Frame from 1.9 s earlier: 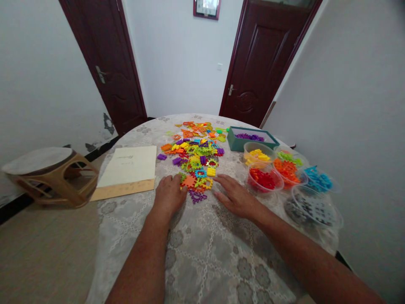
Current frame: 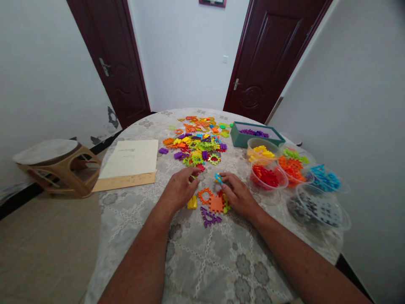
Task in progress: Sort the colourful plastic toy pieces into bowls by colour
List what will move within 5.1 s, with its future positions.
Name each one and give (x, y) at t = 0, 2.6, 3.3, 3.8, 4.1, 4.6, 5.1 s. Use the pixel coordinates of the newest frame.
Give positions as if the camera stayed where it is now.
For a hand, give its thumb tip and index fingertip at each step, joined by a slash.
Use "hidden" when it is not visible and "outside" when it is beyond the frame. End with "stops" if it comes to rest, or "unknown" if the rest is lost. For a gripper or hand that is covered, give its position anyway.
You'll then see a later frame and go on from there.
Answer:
solid orange square piece: (216, 203) (216, 203) (214, 202) (209, 199) (209, 193) (206, 185) (203, 182)
lime green toothed piece: (226, 203) (226, 203) (230, 193) (242, 179) (289, 152) hidden hidden
left hand: (197, 181)/(201, 172) (202, 182)/(204, 177) (212, 199)/(216, 194) (214, 206)/(215, 199) (214, 200)/(215, 189) (208, 191)/(212, 175) (202, 190)/(212, 169)

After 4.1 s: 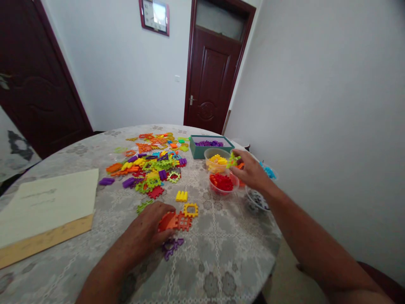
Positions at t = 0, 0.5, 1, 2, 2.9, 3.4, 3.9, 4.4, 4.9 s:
solid orange square piece: (168, 221) (163, 213) (156, 211) (143, 207) (159, 203) (150, 203) (153, 202) (166, 207) (218, 171)
yellow ridged block: (182, 196) (182, 196) (182, 196) (181, 197) (181, 196) (223, 147) hidden hidden hidden
left hand: (174, 227)/(176, 214) (167, 219)/(170, 198) (159, 220)/(167, 193) (142, 217)/(151, 193) (162, 212)/(164, 192) (154, 209)/(154, 193) (156, 212)/(157, 191) (162, 223)/(166, 193) (161, 235)/(165, 218)
right hand: (233, 167)/(232, 151) (247, 153)/(246, 149) (191, 213)/(187, 205) (184, 203)/(182, 199) (186, 193)/(185, 201) (225, 147)/(226, 150) (208, 165)/(204, 163) (174, 205)/(171, 200) (226, 171)/(222, 165)

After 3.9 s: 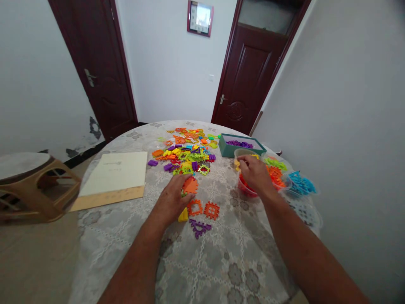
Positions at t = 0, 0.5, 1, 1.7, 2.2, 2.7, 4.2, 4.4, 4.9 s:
solid orange square piece: (190, 185) (201, 192) (251, 169) hidden hidden hidden hidden hidden hidden
orange ring piece: (195, 208) (195, 208) (195, 208) (199, 208) (199, 205) (201, 203) (208, 202) (208, 199) (241, 182)
orange square frame piece: (212, 210) (212, 210) (212, 210) (212, 210) (213, 206) (215, 207) (209, 207) (206, 210) (249, 179)
left hand: (191, 194)/(192, 177) (195, 205)/(201, 180) (192, 215)/(195, 202) (193, 211)/(194, 208) (193, 209)/(196, 203) (191, 206)/(194, 205) (203, 199)/(206, 199) (201, 200)/(202, 201) (202, 200)/(199, 191)
right hand: (240, 162)/(236, 160) (206, 192)/(203, 187) (259, 171)/(255, 165) (290, 170)/(284, 164) (216, 212)/(212, 200) (214, 215)/(211, 197) (210, 197)/(207, 194) (206, 205)/(204, 197) (248, 183)/(245, 171)

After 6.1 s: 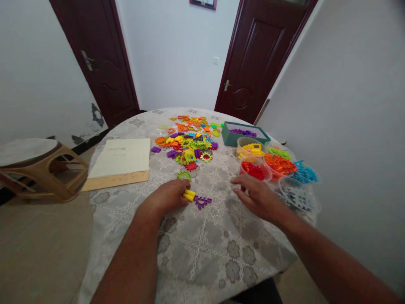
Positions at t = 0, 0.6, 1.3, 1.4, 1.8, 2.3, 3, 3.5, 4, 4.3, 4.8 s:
purple triangle piece: (202, 202) (209, 204) (254, 117) hidden hidden hidden hidden hidden hidden hidden hidden
yellow ridged block: (189, 195) (191, 190) (199, 183) (200, 182) (206, 185) (251, 145) hidden hidden hidden hidden hidden
bunch of mixed toy pieces: (192, 150) (192, 150) (192, 150) (192, 150) (192, 150) (192, 150) (192, 150) (193, 153) (189, 155) (189, 162) (194, 178)
left hand: (185, 201)/(191, 191) (190, 195)/(189, 191) (197, 186)/(198, 184) (197, 186)/(199, 182) (203, 189)/(204, 187) (198, 184)/(199, 180) (191, 182)/(195, 171) (182, 192)/(188, 172) (184, 191)/(185, 168) (187, 189)/(184, 165) (188, 192)/(183, 168)
right hand: (239, 189)/(233, 184) (211, 213)/(212, 209) (257, 124)/(256, 118) (255, 129)/(253, 123) (211, 189)/(208, 183) (256, 150)/(255, 145) (215, 132)/(215, 133) (189, 132)/(195, 135) (185, 138)/(193, 140) (188, 145)/(194, 146) unknown

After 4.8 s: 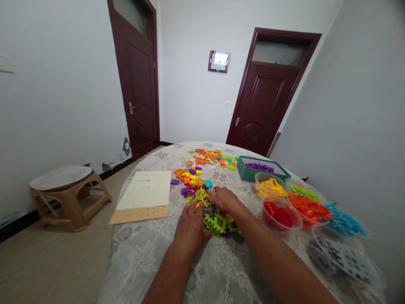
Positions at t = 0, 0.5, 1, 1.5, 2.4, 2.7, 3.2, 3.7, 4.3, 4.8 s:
bunch of mixed toy pieces: (213, 217) (216, 217) (221, 219) (226, 220) stops
purple ridged block: hidden hidden (244, 208) (244, 208) (244, 208) (243, 209) (243, 215) (244, 211) (230, 216) (211, 207)
left hand: (208, 234)/(202, 204) (217, 240)/(210, 206) (223, 251)/(217, 208) (219, 246)/(220, 211) (217, 242)/(225, 222) (218, 239)/(225, 215) (221, 244)/(228, 222) (223, 239)/(231, 226) (229, 221)/(228, 208) (211, 203)/(210, 197)

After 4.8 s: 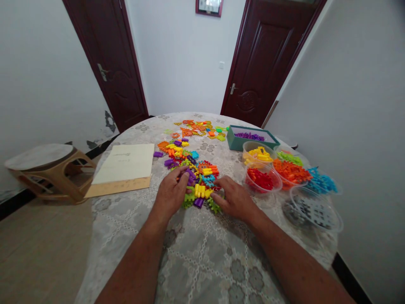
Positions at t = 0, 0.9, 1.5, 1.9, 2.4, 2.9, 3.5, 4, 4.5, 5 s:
purple ridged block: (189, 177) (191, 176) (191, 176) (195, 175) (205, 183) (201, 180) (204, 185) (202, 180) stops
blue square lattice piece: (209, 180) (208, 179) (215, 179) (214, 181) (215, 180) (224, 175) (215, 180) (232, 173) (339, 165) (329, 179)
left hand: (189, 173)/(190, 168) (192, 179)/(190, 168) (193, 180)/(192, 169) (196, 178)/(196, 176) (205, 185)/(206, 182) (202, 182)/(202, 179) (206, 187)/(208, 185) (203, 182)/(201, 177) (201, 182)/(198, 174) (199, 181)/(197, 174)
right hand: (214, 195)/(214, 187) (213, 188)/(210, 179) (221, 183)/(220, 184) (219, 179)/(219, 182) (214, 181)/(215, 183) (223, 174)/(222, 177) (219, 176)/(214, 183) (230, 174)/(232, 175) (341, 166)/(340, 164) (335, 175)/(334, 179)

